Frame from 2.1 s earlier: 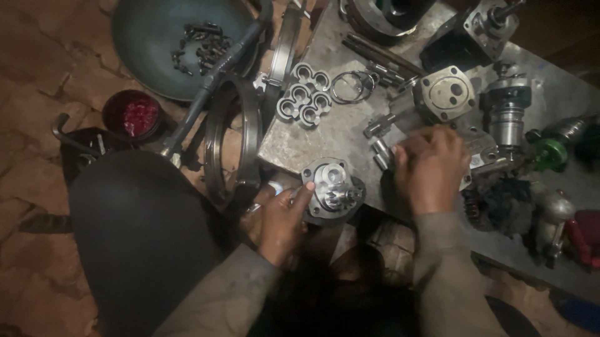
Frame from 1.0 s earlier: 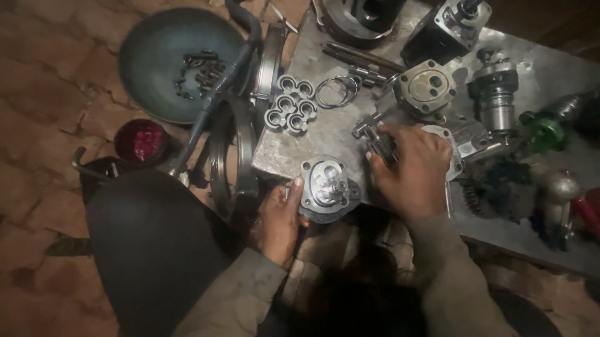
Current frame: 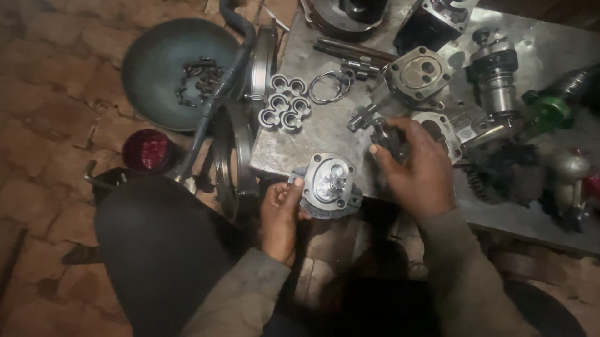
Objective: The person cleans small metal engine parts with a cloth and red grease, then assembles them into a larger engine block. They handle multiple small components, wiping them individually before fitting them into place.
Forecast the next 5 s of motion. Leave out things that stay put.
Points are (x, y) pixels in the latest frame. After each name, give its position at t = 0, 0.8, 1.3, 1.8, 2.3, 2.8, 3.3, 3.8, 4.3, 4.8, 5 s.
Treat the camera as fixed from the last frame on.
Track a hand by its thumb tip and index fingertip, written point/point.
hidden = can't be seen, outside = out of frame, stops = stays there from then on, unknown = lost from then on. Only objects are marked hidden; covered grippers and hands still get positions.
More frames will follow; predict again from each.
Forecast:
metal pump cover with flange: (328, 186) hidden hidden (351, 251) (345, 245) (339, 239) (331, 231) (358, 166) (348, 172) (355, 172) (357, 174)
short steel gear shaft: (389, 139) (423, 183) (405, 176) (353, 124) (336, 125) (338, 121) (313, 107) (295, 149) (306, 147) (314, 138) (314, 138)
long gear shaft with bushing block: (334, 182) hidden hidden hidden hidden hidden (333, 241) (371, 160) (361, 167) (367, 173) (366, 177)
left hand: (299, 183)/(298, 189) (418, 222)/(448, 133) (431, 231)/(432, 124) (389, 176)/(346, 94) (369, 177)/(321, 95) (363, 174)/(322, 98) (342, 153)/(297, 73) (302, 169)/(289, 117) (311, 170)/(310, 133) (331, 164)/(325, 160) (334, 170)/(328, 165)
right hand: (373, 151)/(391, 124) (425, 189)/(450, 155) (500, 176)/(547, 158) (355, 249)/(352, 246) (330, 242)/(330, 237) (357, 239)/(357, 229) (348, 232)/(336, 212) (386, 170)/(373, 167) (376, 172)/(358, 159) (391, 172)/(371, 169) (390, 170)/(371, 166)

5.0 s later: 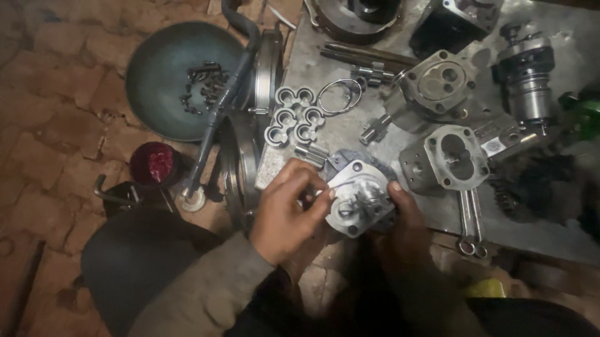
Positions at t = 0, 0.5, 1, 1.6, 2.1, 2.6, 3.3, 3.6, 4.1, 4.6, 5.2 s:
long gear shaft with bushing block: (368, 197) (356, 188) (351, 186) (355, 183) (355, 170) (315, 148) (304, 142) (305, 143) (315, 152) (352, 178) (344, 163)
left hand: (331, 195)/(324, 189) (360, 214)/(345, 173) (354, 203)/(338, 183) (364, 199)/(344, 178) (359, 191)/(342, 175) (324, 173)/(310, 162) (316, 166)/(299, 164) (317, 167)/(302, 162) (325, 174)/(312, 164) (354, 199)/(338, 175) (348, 186)/(337, 172)
right hand: (397, 185)/(376, 180) (390, 182)/(364, 179) (384, 182)/(369, 188) (377, 190)/(379, 181) (378, 187)/(388, 194) (367, 198)/(391, 175) (328, 220)/(346, 176) (322, 226)/(333, 182) (359, 241)/(379, 187) (383, 225)/(409, 180) (372, 229)/(394, 193)

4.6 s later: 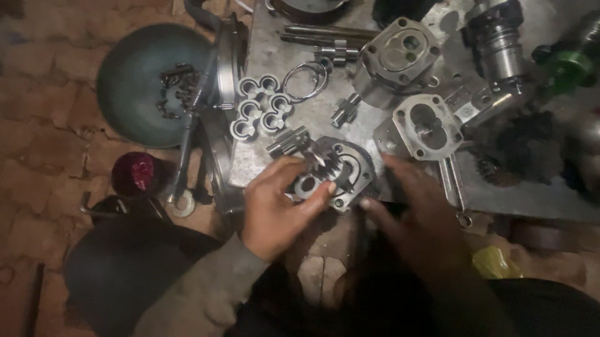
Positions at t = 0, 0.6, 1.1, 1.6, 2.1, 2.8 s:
long gear shaft with bushing block: (324, 164) (314, 149) (316, 153) (338, 163) (335, 164) (354, 169)
left hand: (328, 184)/(310, 163) (321, 172)/(309, 160) (314, 173)/(320, 180) (340, 196)/(347, 175) (345, 206)/(351, 180) (348, 224)/(341, 184)
right hand: (363, 207)/(384, 159) (353, 213)/(373, 174) (370, 204)/(372, 188) (375, 198)/(371, 207) (381, 195)/(362, 212) (330, 195)/(344, 146)

